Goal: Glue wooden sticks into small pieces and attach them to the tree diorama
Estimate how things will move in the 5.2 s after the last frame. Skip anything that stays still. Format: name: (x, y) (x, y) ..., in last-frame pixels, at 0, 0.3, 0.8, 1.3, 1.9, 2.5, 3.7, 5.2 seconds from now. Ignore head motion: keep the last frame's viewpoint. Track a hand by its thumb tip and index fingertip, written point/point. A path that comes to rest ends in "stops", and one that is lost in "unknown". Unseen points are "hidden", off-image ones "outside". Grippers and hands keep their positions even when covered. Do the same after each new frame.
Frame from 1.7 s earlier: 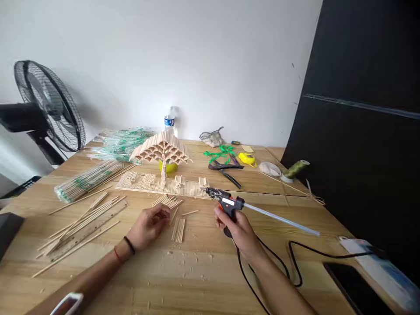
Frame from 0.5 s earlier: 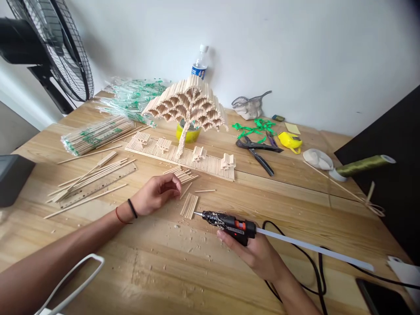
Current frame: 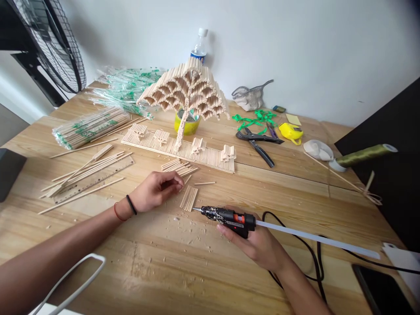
black hot glue gun: (231, 219) (227, 222) (227, 223) (226, 224) (227, 222) (227, 221) (226, 217) (226, 208)
left hand: (180, 186)/(180, 190) (184, 208)/(198, 188) (183, 208)/(199, 189) (186, 210)/(198, 190) (186, 209)/(196, 190) stops
right hand: (218, 224)/(219, 225) (216, 225)/(213, 221) (214, 227)/(211, 224) (215, 226)/(211, 221) (213, 227)/(210, 218) (213, 223)/(209, 216) (215, 217)/(216, 222) (216, 209)/(217, 216)

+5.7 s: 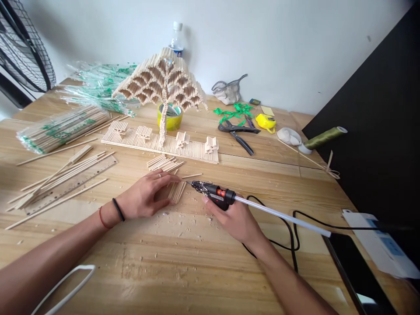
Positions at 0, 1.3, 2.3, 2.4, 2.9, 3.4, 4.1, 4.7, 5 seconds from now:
black hot glue gun: (216, 193) (213, 192) (215, 195) (215, 195) (214, 198) (215, 194) (226, 188) (237, 199) (235, 205)
small panel of wooden sticks: (177, 192) (177, 190) (177, 190) (177, 190) (177, 191) (176, 191) (172, 186) (201, 210) (198, 211)
left hand: (173, 201)/(183, 183) (174, 199)/(184, 182) (175, 200)/(183, 182) (175, 200)/(183, 182) (175, 200)/(183, 181) (175, 202)/(187, 179) (173, 195)/(180, 174) (206, 235)/(204, 191) (203, 249)/(201, 194)
right hand: (204, 196)/(207, 204) (204, 195)/(208, 202) (205, 200)/(204, 202) (204, 200)/(204, 203) (203, 202)/(206, 205) (206, 200)/(202, 200) (217, 190)/(222, 198) (209, 235)/(205, 187) (205, 232)/(204, 192)

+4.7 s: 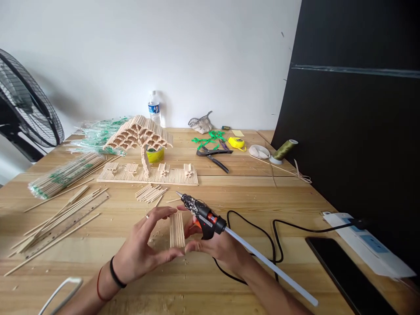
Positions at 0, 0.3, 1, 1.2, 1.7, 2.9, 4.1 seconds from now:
black hot glue gun: (205, 216) (204, 222) (204, 224) (202, 224) (204, 225) (204, 225) (213, 207)
left hand: (183, 254)/(176, 213) (182, 268)/(174, 215) (177, 252)/(172, 218) (176, 252)/(171, 220) (175, 255)/(169, 221) (176, 250)/(171, 217) (172, 251)/(171, 220)
right hand: (182, 251)/(181, 209) (180, 250)/(181, 214) (179, 254)/(183, 228) (177, 254)/(180, 225) (177, 262)/(181, 219) (177, 249)/(183, 215) (193, 216)/(197, 219)

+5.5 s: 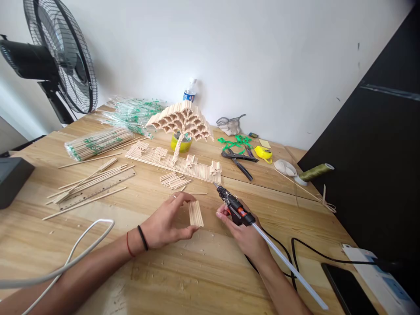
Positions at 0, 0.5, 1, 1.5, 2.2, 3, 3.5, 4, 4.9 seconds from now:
black hot glue gun: (235, 207) (213, 192) (224, 197) (235, 215) (234, 216) (234, 214) (235, 211) stops
small panel of wooden sticks: (196, 214) (194, 210) (191, 208) (192, 199) stops
left hand: (195, 228)/(196, 203) (198, 225)/(192, 199) (192, 219)/(192, 197) (188, 207)/(190, 190) (189, 208)/(193, 192) stops
right hand: (217, 210)/(223, 211) (204, 198)/(206, 192) (214, 199)/(221, 207) (219, 217)/(222, 228) (215, 222)/(220, 233) (216, 218)/(222, 228) (217, 214)/(225, 227) (216, 211)/(224, 225) (217, 210)/(223, 223)

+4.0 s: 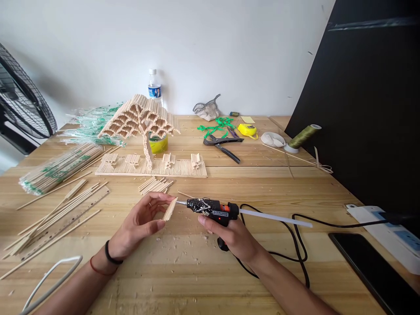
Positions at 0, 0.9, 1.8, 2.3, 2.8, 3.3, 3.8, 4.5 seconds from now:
black hot glue gun: (215, 211) (216, 210) (218, 216) (230, 186) (224, 188) stops
small panel of wooden sticks: (170, 209) (170, 208) (170, 209) (170, 210) (171, 210) (172, 214) (174, 217) (180, 228)
short wooden stick: (186, 194) (186, 194) (186, 194) (186, 194) (186, 194) (190, 200) (196, 208) (190, 234)
left hand: (164, 221)/(170, 199) (165, 221)/(171, 199) (164, 220)/(170, 199) (164, 219)/(169, 200) (167, 223)/(170, 202) (170, 227)/(172, 203) (172, 230)/(175, 206) (178, 244)/(182, 214)
right hand: (199, 214)/(212, 226) (198, 213)/(210, 225) (198, 225)/(212, 233) (221, 193)/(226, 192) (209, 198)/(204, 194) (197, 200)/(197, 206) (209, 202)/(209, 204) (193, 217)/(199, 216)

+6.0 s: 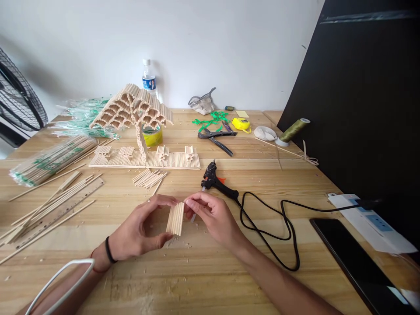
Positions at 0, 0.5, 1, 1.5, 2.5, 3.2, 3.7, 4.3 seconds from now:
short wooden stick: (182, 219) (178, 215) (178, 215) (178, 218) (178, 216) (179, 217) (179, 212) (181, 209)
left hand: (172, 236)/(177, 207) (171, 230)/(173, 202) (172, 233)/(175, 204) (172, 233)/(174, 205) (172, 231)/(175, 204) (173, 232)/(175, 201) stops
right hand: (185, 201)/(184, 207) (177, 235)/(179, 198) (175, 234)/(177, 202) (175, 234)/(178, 204) (174, 234)/(177, 199) (177, 234)/(177, 195) (176, 227)/(180, 197) (181, 226)/(180, 194)

